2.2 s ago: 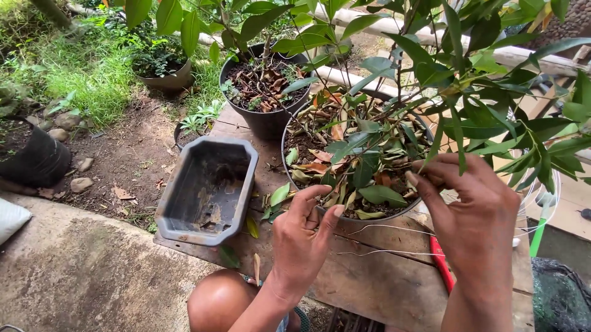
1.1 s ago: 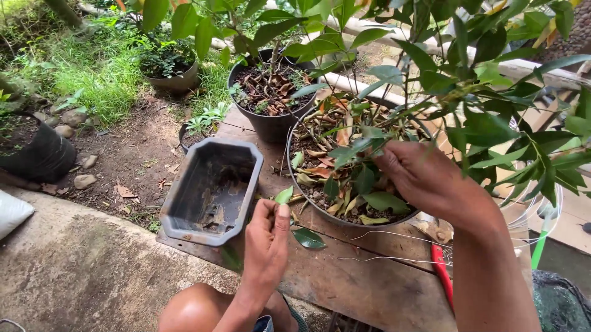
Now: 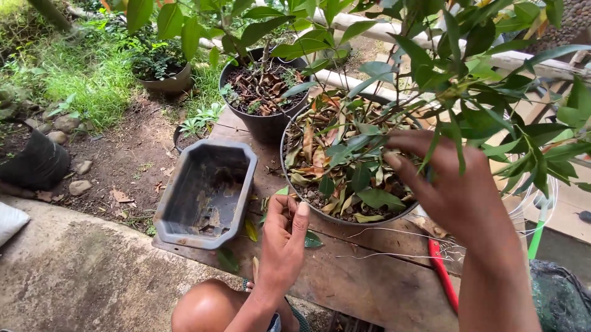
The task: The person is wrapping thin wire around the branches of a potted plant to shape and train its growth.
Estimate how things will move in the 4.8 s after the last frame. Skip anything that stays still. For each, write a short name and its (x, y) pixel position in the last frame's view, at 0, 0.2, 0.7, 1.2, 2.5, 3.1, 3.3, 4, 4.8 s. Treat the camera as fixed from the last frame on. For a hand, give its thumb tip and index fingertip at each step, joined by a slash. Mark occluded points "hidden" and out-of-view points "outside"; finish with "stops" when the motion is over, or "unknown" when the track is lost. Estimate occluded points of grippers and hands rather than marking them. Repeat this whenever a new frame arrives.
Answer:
short piece of thin silver wire: hidden hidden hidden (280, 161) (284, 173) (276, 160) (289, 173) (350, 234) (360, 233)
left hand: (305, 207)/(299, 213) (304, 207)/(299, 212) (304, 210)/(300, 212) (302, 212)/(299, 211) (317, 218)/(313, 214) (321, 207)/(309, 204) (307, 210)/(306, 203) (339, 259)/(343, 255) (346, 257)/(350, 253)
right hand: (394, 160)/(393, 147) (387, 222)/(390, 193) (347, 225)/(369, 187) (365, 227)/(377, 190) (336, 215)/(354, 189) (339, 227)/(346, 189) (342, 228)/(351, 188) (424, 209)/(429, 180) (385, 202)/(398, 173)

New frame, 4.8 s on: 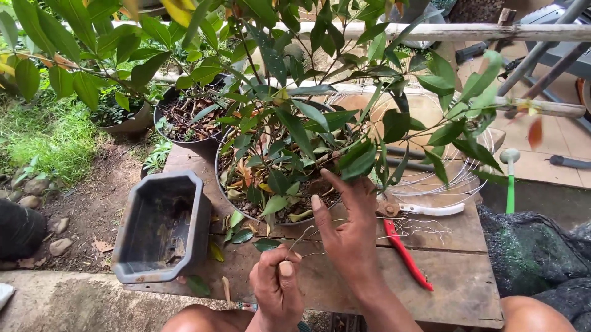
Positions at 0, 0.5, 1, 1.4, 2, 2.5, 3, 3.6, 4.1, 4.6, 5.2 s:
leafy plant in a round gray pot: (290, 148) (290, 148) (290, 148) (290, 148) (289, 150) (289, 148) (282, 150) (282, 150) (286, 148) (283, 156) (280, 159)
short piece of thin silver wire: (300, 238) (301, 237) (302, 237) (305, 240) (319, 239) (318, 238) (315, 241) (164, 219) (163, 215) (152, 228) (137, 245)
left hand: (288, 264)/(294, 259) (289, 262)/(295, 257) (289, 263)/(294, 258) (291, 265)/(296, 262) (300, 265)/(306, 259) (298, 261)/(304, 257) (296, 265)/(302, 259) (235, 214)/(218, 217) (245, 216)/(224, 228) (217, 198)/(200, 202) (174, 249)/(192, 253)
right hand: (314, 203)/(322, 174) (311, 198)/(313, 174) (350, 198)/(354, 179) (397, 153)/(400, 137) (404, 162)/(412, 138) (383, 208)/(415, 174) (430, 201)/(455, 162) (380, 167)/(365, 162) (364, 159)/(353, 163) (357, 178)/(350, 163) (408, 227)/(408, 199)

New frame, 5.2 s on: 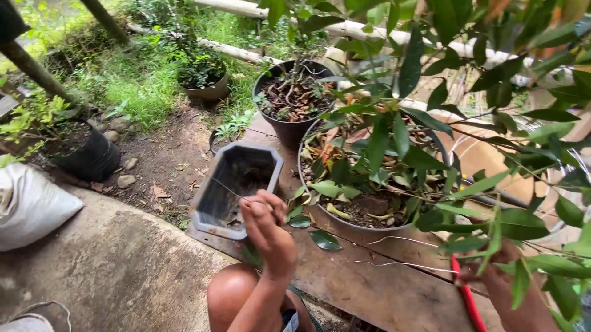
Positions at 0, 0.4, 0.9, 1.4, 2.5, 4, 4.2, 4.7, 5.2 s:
short piece of thin silver wire: (231, 191) (400, 299) (415, 292) (427, 299) (480, 320) (437, 158) hidden hidden hidden
left hand: (259, 204)/(271, 213) (360, 273)/(355, 274) (367, 281)/(367, 279) (383, 318)/(387, 314) (386, 298)/(388, 285) (352, 151)/(362, 127) (355, 145)/(364, 127) (362, 140)/(366, 134) (350, 151)/(353, 136)
right hand: (466, 259)/(472, 231) (418, 327)/(408, 292) (410, 293)/(410, 280) (473, 302)/(473, 282) (458, 312)/(455, 305) (478, 155)/(467, 157) (460, 147)/(454, 142) (392, 124)/(388, 124) (382, 119)/(381, 115)

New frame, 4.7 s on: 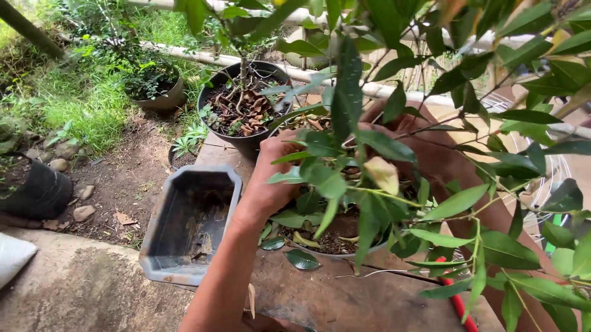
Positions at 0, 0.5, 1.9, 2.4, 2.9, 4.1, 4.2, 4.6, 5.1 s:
short piece of thin silver wire: hidden hidden hidden hidden hidden (427, 161) (425, 162) (401, 147) (380, 142)
left hand: (328, 158)/(331, 151) (319, 165)/(320, 147) (317, 171)/(311, 148) (308, 179)/(302, 144) (291, 157)/(293, 128) (327, 171)/(320, 132) (321, 166)/(315, 135) (312, 165)/(304, 135) (319, 165)/(313, 149)
right hand: (362, 129)/(357, 129) (348, 128)/(346, 123) (350, 124)/(342, 113) (349, 120)/(345, 113) (350, 135)/(347, 130) (416, 153)/(384, 156) (428, 156)/(391, 152) (484, 134)/(458, 138) (400, 176)/(388, 152)

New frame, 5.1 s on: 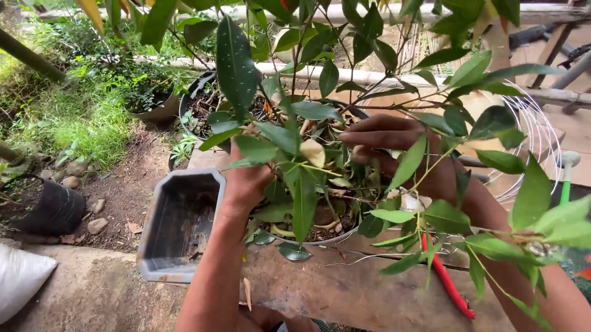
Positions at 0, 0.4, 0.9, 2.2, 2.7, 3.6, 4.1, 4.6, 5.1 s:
left hand: (287, 161)/(281, 146) (288, 157)/(277, 124) (294, 160)/(279, 139) (297, 151)/(290, 130) (265, 174)/(274, 126) (286, 148)/(271, 118) (295, 149)/(280, 130) (288, 148)/(281, 131) (286, 145)/(285, 136)
right hand: (359, 162)/(345, 141) (333, 148)/(331, 153) (326, 141)/(312, 129) (301, 116)/(301, 111) (312, 128)/(322, 82) (308, 138)/(311, 122) (306, 146)/(315, 121) (312, 131)/(359, 91) (333, 89)/(426, 18)

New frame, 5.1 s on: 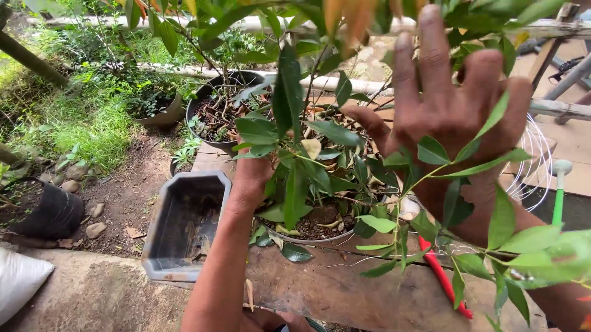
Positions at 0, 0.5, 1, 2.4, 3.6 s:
left hand: (290, 148)/(289, 139) (282, 153)/(282, 131) (292, 149)/(291, 140) (307, 151)/(298, 142) (301, 152)/(297, 140)
right hand: (339, 94)/(424, 31) (387, 78)/(373, 69) (344, 172)/(331, 142) (328, 165)/(313, 135) (355, 140)/(347, 129)

